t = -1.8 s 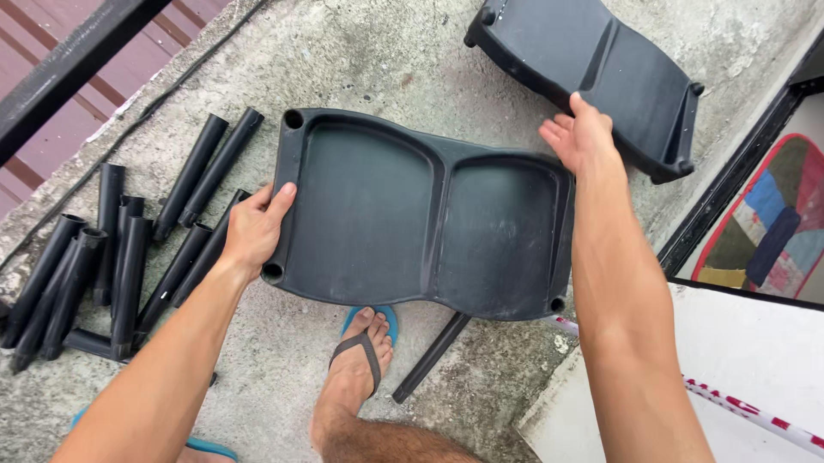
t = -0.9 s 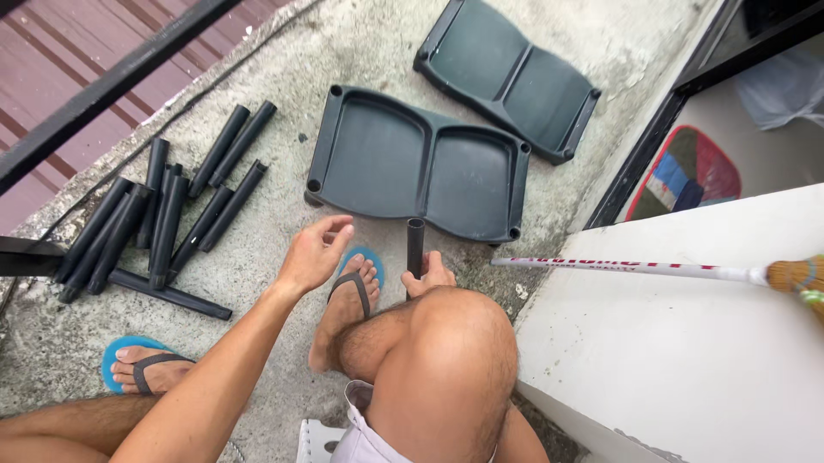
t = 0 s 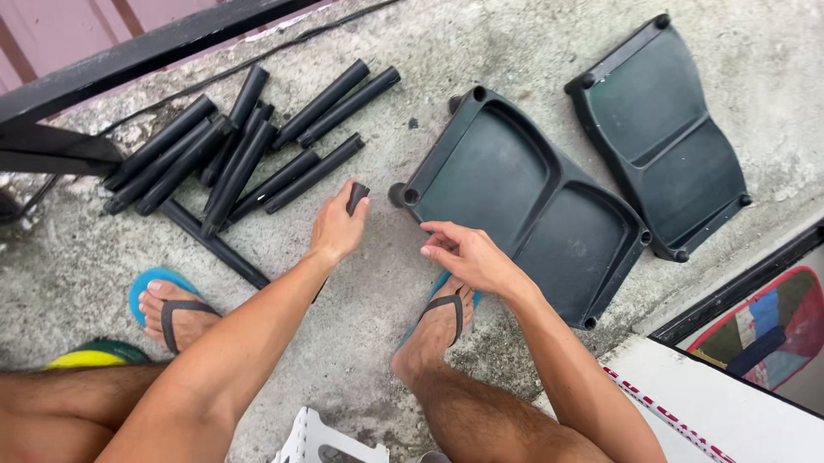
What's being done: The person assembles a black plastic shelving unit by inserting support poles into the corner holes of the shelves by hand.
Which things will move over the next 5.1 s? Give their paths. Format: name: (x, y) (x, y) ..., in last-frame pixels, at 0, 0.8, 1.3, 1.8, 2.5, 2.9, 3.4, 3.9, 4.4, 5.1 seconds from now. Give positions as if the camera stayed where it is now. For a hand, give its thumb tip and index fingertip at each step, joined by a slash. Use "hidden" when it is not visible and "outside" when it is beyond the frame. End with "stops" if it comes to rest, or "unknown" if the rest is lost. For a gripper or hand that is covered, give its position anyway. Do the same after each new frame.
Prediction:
black plastic pole: (345, 219) (339, 219) (339, 219) (339, 219) (364, 195) (374, 214) (373, 207) stops
black plastic pole with chipped end: (315, 172) (315, 172) (315, 172) (315, 172) (315, 172) (353, 188) (346, 179) stops
black plastic pole: (349, 107) (349, 107) (349, 107) (349, 107) (349, 107) (349, 107) (363, 94) (349, 198) (354, 233) (359, 229)
black plastic pole: (241, 152) (241, 152) (241, 152) (241, 152) (241, 152) (241, 152) (241, 152) (241, 152) (241, 152) (272, 137)
left hand: (365, 203)/(350, 178) (337, 263)/(316, 234) outside outside/(313, 444) (360, 446)/(345, 441) (365, 425)/(353, 434) (321, 401)/(309, 368) outside/(283, 437) (259, 233)/(264, 231) (267, 172)/(247, 173)
right hand: (426, 251)/(423, 227) (433, 344)/(432, 292) (440, 341)/(442, 296) (341, 195)/(363, 198) (357, 151)/(368, 158) (366, 156)/(405, 164) (347, 97)/(387, 107) (343, 207)/(370, 194) (353, 244)/(377, 236) (356, 259)/(374, 256)

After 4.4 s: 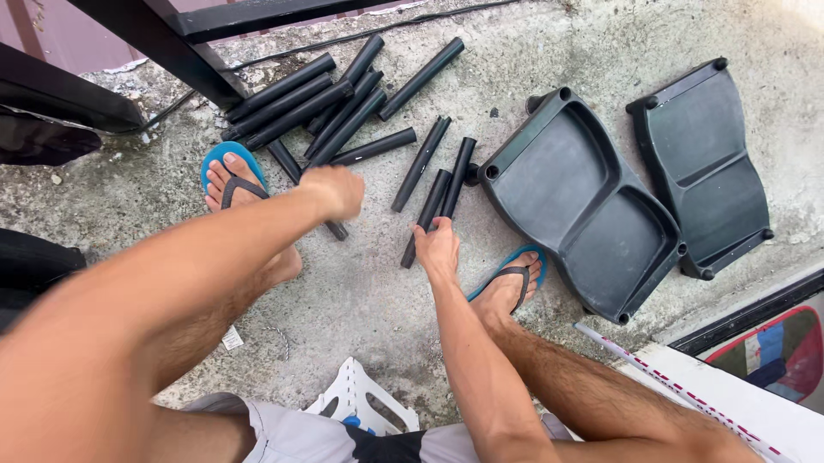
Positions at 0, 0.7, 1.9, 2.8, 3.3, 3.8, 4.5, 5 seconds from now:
black plastic pole: (426, 217) (430, 217) (439, 228) stops
black plastic pole: (373, 148) (373, 148) (410, 162) (562, 162) (532, 175) (524, 174) (502, 176) (528, 175)
black plastic pole: (348, 129) (348, 129) (395, 137) (422, 116) (452, 176) (454, 178) (441, 197) (656, 86)
black plastic pole: (345, 112) (354, 111) (424, 209) stops
black plastic pole: (421, 78) (421, 78) (421, 78) (433, 77) (469, 128) (468, 125) (468, 145) (445, 165)
left hand: (345, 201)/(345, 200) (349, 144)/(329, 142) (397, 158)/(379, 143) (426, 133)/(410, 130) (457, 196)/(442, 183) (456, 201)/(442, 187) (445, 213)/(432, 192) (461, 185)/(445, 150)
right hand: (416, 228)/(439, 224) (416, 242)/(431, 243) (412, 189)/(418, 191) (561, 151)/(579, 153) (520, 173)/(537, 177) (533, 149)/(610, 118) (536, 105)/(562, 86) (722, 85)/(752, 71)

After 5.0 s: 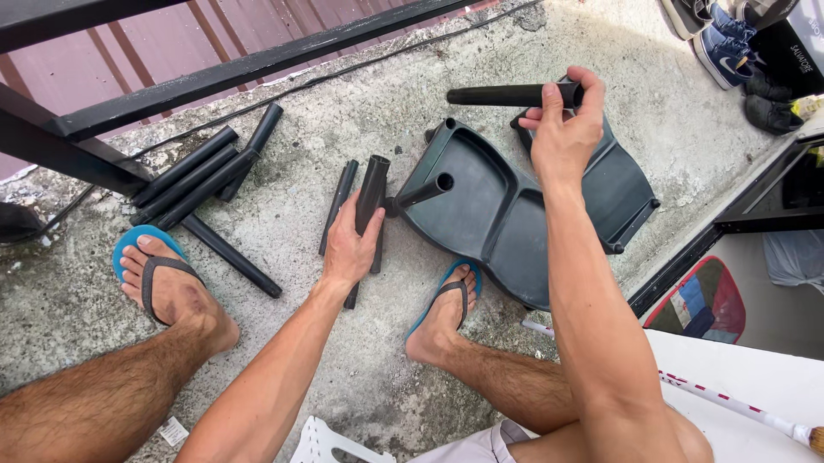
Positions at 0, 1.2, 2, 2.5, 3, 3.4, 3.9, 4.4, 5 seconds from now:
black plastic pole: (512, 95) (481, 108) (475, 94) stops
black plastic pole: (369, 199) (447, 155) (477, 131) (674, 250) (642, 318) (644, 318) (635, 308) (615, 301) (602, 295)
left hand: (383, 213)/(362, 186) (449, 172)/(436, 144) (471, 153)/(466, 115) (590, 264)/(598, 207) (580, 334)/(583, 304) (577, 335)/(578, 303) (580, 334)/(582, 303) (574, 328)/(573, 299) (425, 263)/(418, 259)
right hand: (550, 85)/(567, 70) (489, 67)/(510, 59) (525, 35)/(521, 15) (687, 247)/(710, 239) (643, 310)/(657, 312) (646, 310)/(657, 313) (679, 279)/(717, 289) (648, 254)/(653, 261) (507, 280)/(498, 242)

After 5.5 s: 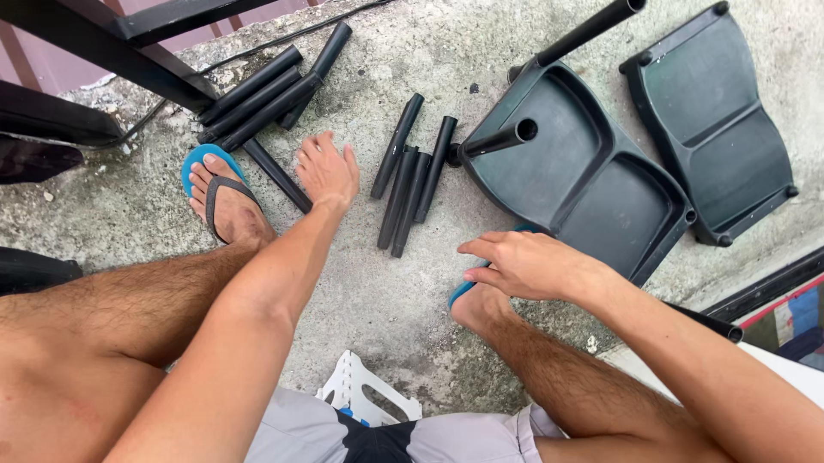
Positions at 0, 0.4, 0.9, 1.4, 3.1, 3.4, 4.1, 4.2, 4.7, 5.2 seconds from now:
black plastic shelf with corner knobs: (711, 125) (711, 125) (711, 125) (711, 125) (711, 125) (711, 125) (711, 125) (711, 125) (711, 125) (742, 135)
black plastic pole: (270, 112) (285, 114) (414, 195) (480, 241) (803, 232) outside outside (811, 217) outside outside
black plastic pole: (278, 176) (278, 176) (278, 176) (300, 187) (746, 270) (743, 254) (701, 214) (711, 208) (670, 182) (640, 161)
left hand: (348, 148)/(329, 135) (303, 115)/(289, 94) (409, 212)/(404, 183) (318, 193)/(292, 194) (716, 285)/(742, 253) (717, 273)/(740, 239) (683, 234)/(692, 203) (687, 232)/(696, 201) (653, 203)/(653, 177) (634, 182)/(627, 159)
right hand: (473, 285)/(463, 254) (427, 255)/(423, 233) (434, 188)/(432, 174) (514, 236)/(507, 226) outside outside outside outside (730, 134)/(727, 148) (709, 146)/(698, 149)

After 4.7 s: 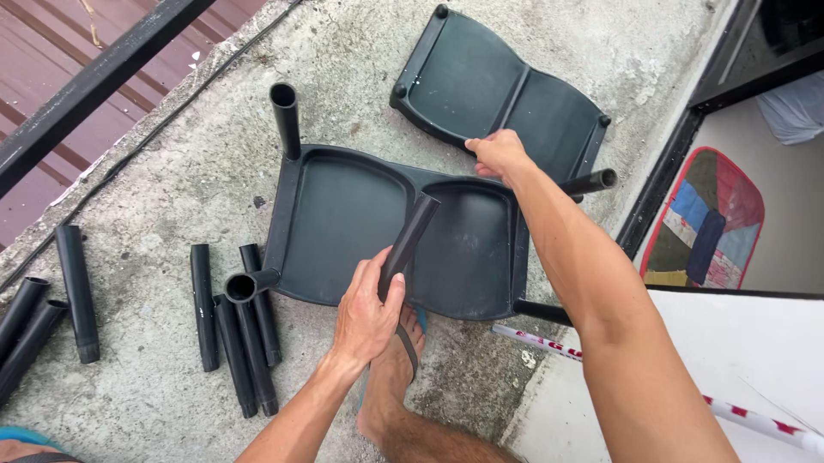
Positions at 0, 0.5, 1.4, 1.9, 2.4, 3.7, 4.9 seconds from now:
black plastic shelf with corner knobs: (502, 96) (511, 114) (520, 147) (497, 229) (542, 197) (490, 221) (488, 193)
black plastic pole: (407, 244) (391, 243) (332, 338) (319, 352) stops
left hand: (398, 277)/(390, 246) (380, 258)/(370, 233) (304, 405)/(291, 372) (273, 408)/(271, 379) (98, 418)/(139, 359) (282, 374)/(298, 331) (283, 368)/(285, 320)
right hand: (474, 138)/(486, 145) (484, 140)/(481, 144) (482, 282)/(469, 258) (437, 341)/(445, 320) (572, 371)/(575, 318) (635, 300)/(629, 292) (610, 239)/(610, 236)

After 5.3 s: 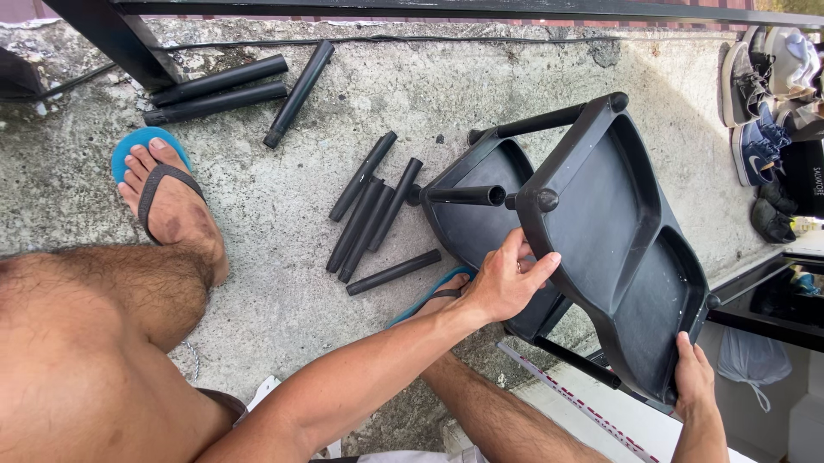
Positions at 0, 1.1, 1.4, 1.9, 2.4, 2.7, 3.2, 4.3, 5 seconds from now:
black plastic shelf with corner knobs: (615, 247) (619, 247) (615, 241) (664, 259) (670, 261) (658, 255) (701, 302) (677, 258) (712, 275)
black plastic pole: (577, 361) (577, 361) (577, 361) (586, 367) (595, 373) (590, 375) (583, 379) hidden hidden
left hand: (554, 256)/(542, 242) (536, 213)/(500, 171) (536, 217)/(504, 177) (601, 304)/(563, 267) (627, 270)/(606, 254) (660, 322)/(664, 285) (657, 439)/(690, 443) (726, 362)/(763, 349) (723, 360)/(753, 339)
right hand: (683, 334)/(678, 339) (680, 342)/(667, 341) (683, 356)/(676, 344) (658, 411)/(681, 387) (617, 385)/(640, 382) (605, 380)/(618, 375) (612, 391)/(628, 385) (685, 323)/(706, 321) (775, 338)/(750, 324)

